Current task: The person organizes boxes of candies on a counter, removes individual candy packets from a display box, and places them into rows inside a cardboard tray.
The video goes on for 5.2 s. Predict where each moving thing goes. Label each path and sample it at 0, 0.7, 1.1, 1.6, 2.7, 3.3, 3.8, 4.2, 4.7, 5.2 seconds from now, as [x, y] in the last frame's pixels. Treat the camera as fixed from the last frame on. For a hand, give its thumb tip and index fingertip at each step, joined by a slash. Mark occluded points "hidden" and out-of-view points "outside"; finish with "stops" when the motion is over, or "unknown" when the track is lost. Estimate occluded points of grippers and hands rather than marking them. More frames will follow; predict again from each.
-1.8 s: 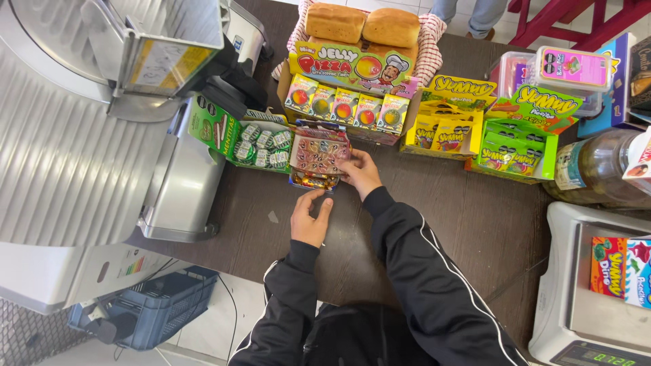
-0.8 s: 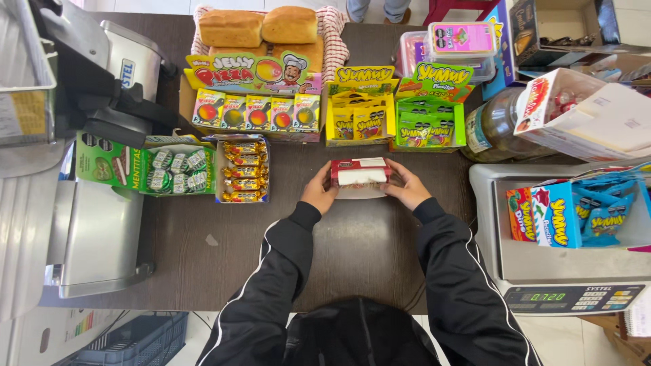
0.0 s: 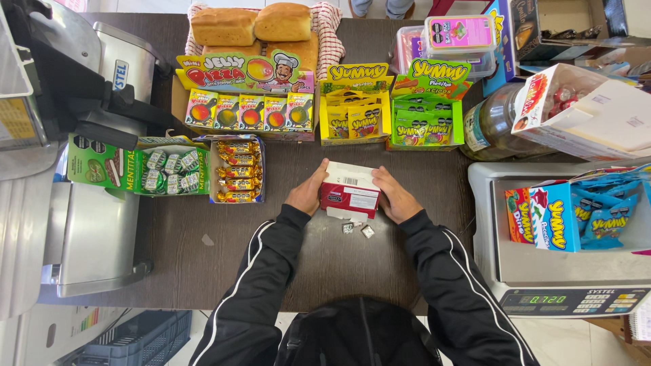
red Billiken candy box: [350, 191] [367, 186] [388, 182] [442, 187] [450, 193] stops
bunch of small square wrapped candies: [356, 226] [344, 209] [344, 209] [359, 202] [365, 201] stops
blue box of gold-wrapped chocolates: [237, 171] [237, 171] [237, 171] [237, 171] [237, 171] [237, 171] [254, 172] [288, 179] [424, 255] [548, 282]
left hand: [321, 187]/[329, 174] [329, 177]/[325, 152] [329, 187]/[317, 160] [351, 200]/[345, 173] [371, 214]/[373, 188] [240, 195]/[230, 195] [246, 194]/[231, 194] [278, 197]/[262, 184] [391, 252]/[399, 230] [548, 293]/[517, 250]
right hand: [373, 194]/[370, 178] [382, 203]/[399, 170] [400, 196]/[421, 169] [432, 206]/[434, 215] [357, 226]/[364, 177] [292, 196]/[294, 179] [275, 190]/[280, 169] [307, 205]/[307, 181] [456, 280]/[470, 252] [565, 318]/[586, 303]

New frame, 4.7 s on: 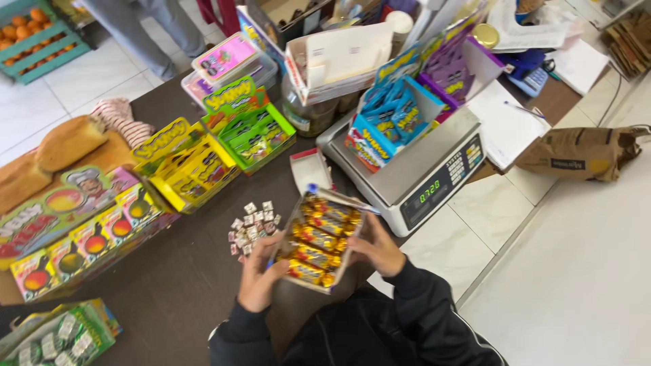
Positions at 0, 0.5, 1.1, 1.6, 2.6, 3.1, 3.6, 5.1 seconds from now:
blue box of gold-wrapped chocolates: [319, 241] [421, 185] [409, 174] [415, 169] stops
green Mentitas box: [56, 341] [56, 341] [56, 341] [56, 341] [56, 341] [75, 347] [92, 359] outside
left hand: [288, 263]/[286, 240] [411, 197]/[381, 182] [396, 201]/[375, 189] [351, 224]/[348, 218] [208, 301]/[206, 294] [72, 356]/outside outside outside
right hand: [350, 241]/[350, 211] [448, 200]/[454, 178] [446, 184]/[458, 169] [431, 180]/[443, 178] [236, 323]/[230, 310] [171, 339]/[174, 330] [144, 339]/[145, 310] outside

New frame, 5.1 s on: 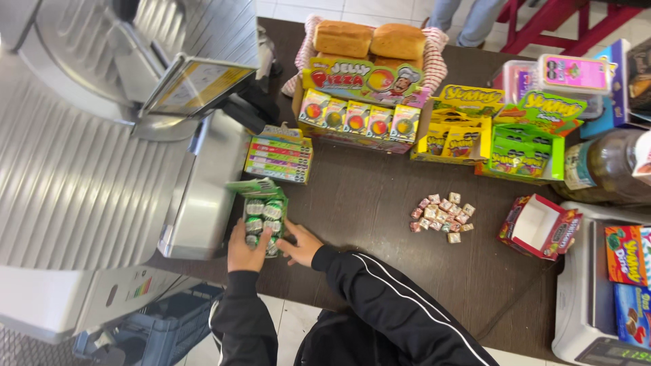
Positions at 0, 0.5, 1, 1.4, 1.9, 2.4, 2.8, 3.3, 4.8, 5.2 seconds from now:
bunch of small square wrapped candies: [441, 216] [441, 216] [441, 216] [441, 216] [441, 216] [441, 216] [441, 216] [441, 216] [459, 204] [458, 202]
green Mentitas box: [261, 222] [262, 221] [262, 221] [262, 221] [262, 221] [260, 216] [256, 223] [253, 227] stops
yellow box of colorful candy sticks: [279, 158] [279, 158] [286, 145] [283, 153] [308, 170] [315, 179] [298, 159] [262, 162] stops
left hand: [270, 226]/[242, 219] [335, 225]/[318, 212] [331, 192]/[318, 165] [340, 203]/[321, 174] [342, 240]/[337, 217] [281, 235]/[273, 225] [275, 243]/[273, 233] [267, 245]/[267, 234] [438, 213]/[440, 204] [426, 196]/[429, 186]
right hand: [275, 241]/[285, 219] [395, 164]/[395, 165] [420, 131]/[431, 133] [417, 131]/[420, 136] [329, 205]/[349, 178] [330, 183]/[336, 187] [314, 163]/[317, 170] [273, 172]/[281, 159] [465, 224]/[463, 208] [456, 213]/[466, 192]

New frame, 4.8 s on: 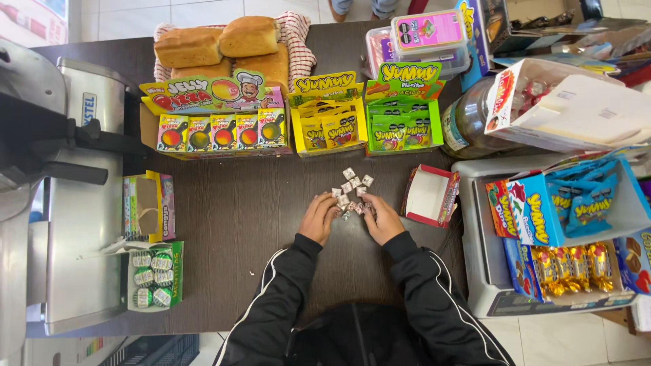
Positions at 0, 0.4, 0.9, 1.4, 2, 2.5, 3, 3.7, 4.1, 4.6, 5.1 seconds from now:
bunch of small square wrapped candies: [351, 195] [342, 196] [341, 203] [344, 205] [363, 206] [341, 212] stops
Jelly Pizza cardboard display box: [217, 124] [217, 124] [217, 124] [217, 124] [217, 124] [217, 124] [217, 124] [221, 121] [226, 117] [233, 148] [246, 189]
bunch of Jelly Pizza candy packets: [221, 132] [221, 132] [221, 132] [221, 132] [221, 132] [221, 132] [221, 132] [225, 130] [230, 128] [235, 158] [252, 196]
left hand: [337, 207]/[337, 198] [314, 197]/[318, 185] [335, 222]/[320, 195] [355, 220]/[339, 187] [349, 192]/[357, 178] [303, 211]/[305, 201] [228, 191]/[215, 176] [158, 131]/[120, 125] [170, 129]/[170, 125] [172, 167]/[172, 160] [181, 210]/[189, 220]
right hand: [366, 211]/[361, 196] [346, 206]/[352, 182] [338, 217]/[343, 189] [351, 203]/[350, 190] [354, 225]/[363, 191] [394, 219]/[403, 200] [367, 209]/[374, 193] [286, 137]/[306, 132] [284, 122]/[296, 120] [303, 151]/[306, 149] [298, 151]/[314, 154]

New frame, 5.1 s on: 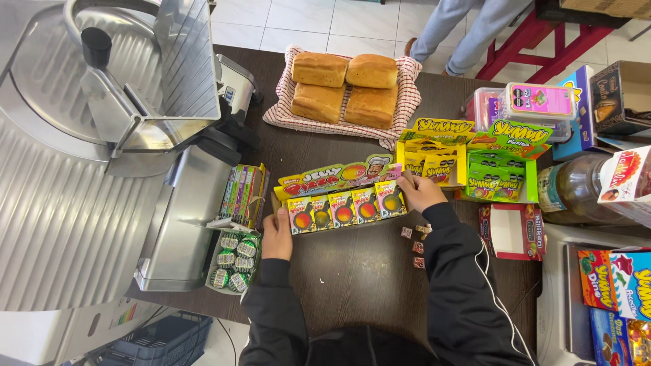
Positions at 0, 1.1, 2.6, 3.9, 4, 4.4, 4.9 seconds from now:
Jelly Pizza cardboard display box: [343, 200] [357, 231] [366, 210] [334, 153] [330, 155] [324, 136] [328, 132]
bunch of Jelly Pizza candy packets: [345, 208] [349, 270] [362, 253] [365, 237] [365, 237] [367, 230] [357, 231]
left hand: [286, 206]/[279, 216] [304, 272]/[294, 240] [301, 226]/[284, 192] [353, 177]/[331, 160] [353, 181]/[331, 165] [354, 204]/[338, 180] [356, 216]/[339, 193]
right hand: [397, 178]/[404, 183] [429, 209]/[414, 210] [434, 210]/[436, 171] [408, 152]/[390, 161] [403, 148]/[385, 160] [413, 130]/[388, 157] [370, 148]/[391, 151]

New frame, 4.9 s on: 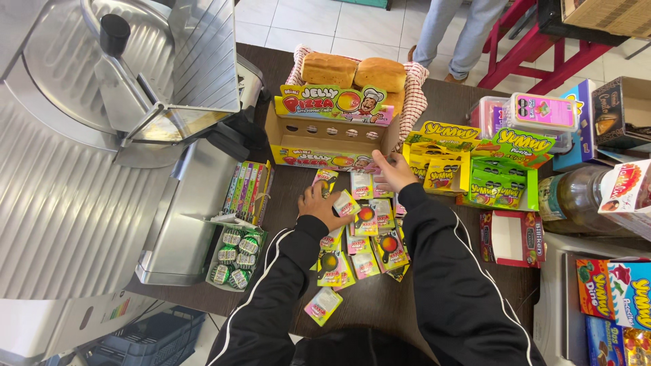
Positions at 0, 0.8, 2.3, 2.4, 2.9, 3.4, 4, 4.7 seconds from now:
bunch of Jelly Pizza candy packets: [356, 232] [342, 238] [346, 231] [346, 230] [341, 231] stops
left hand: [354, 217]/[339, 194] [338, 244]/[331, 210] [328, 261]/[311, 233] [330, 261]/[312, 232] [366, 284]/[372, 240] [358, 264]/[367, 241] [348, 234]/[345, 232] [338, 292]/[334, 270]
right hand: [372, 149]/[392, 154] [355, 188]/[373, 161] [383, 244]/[397, 217] [387, 245]/[407, 215] [372, 253]/[408, 217] [370, 243]/[394, 225] [382, 235]/[386, 231] [374, 244]/[377, 236]

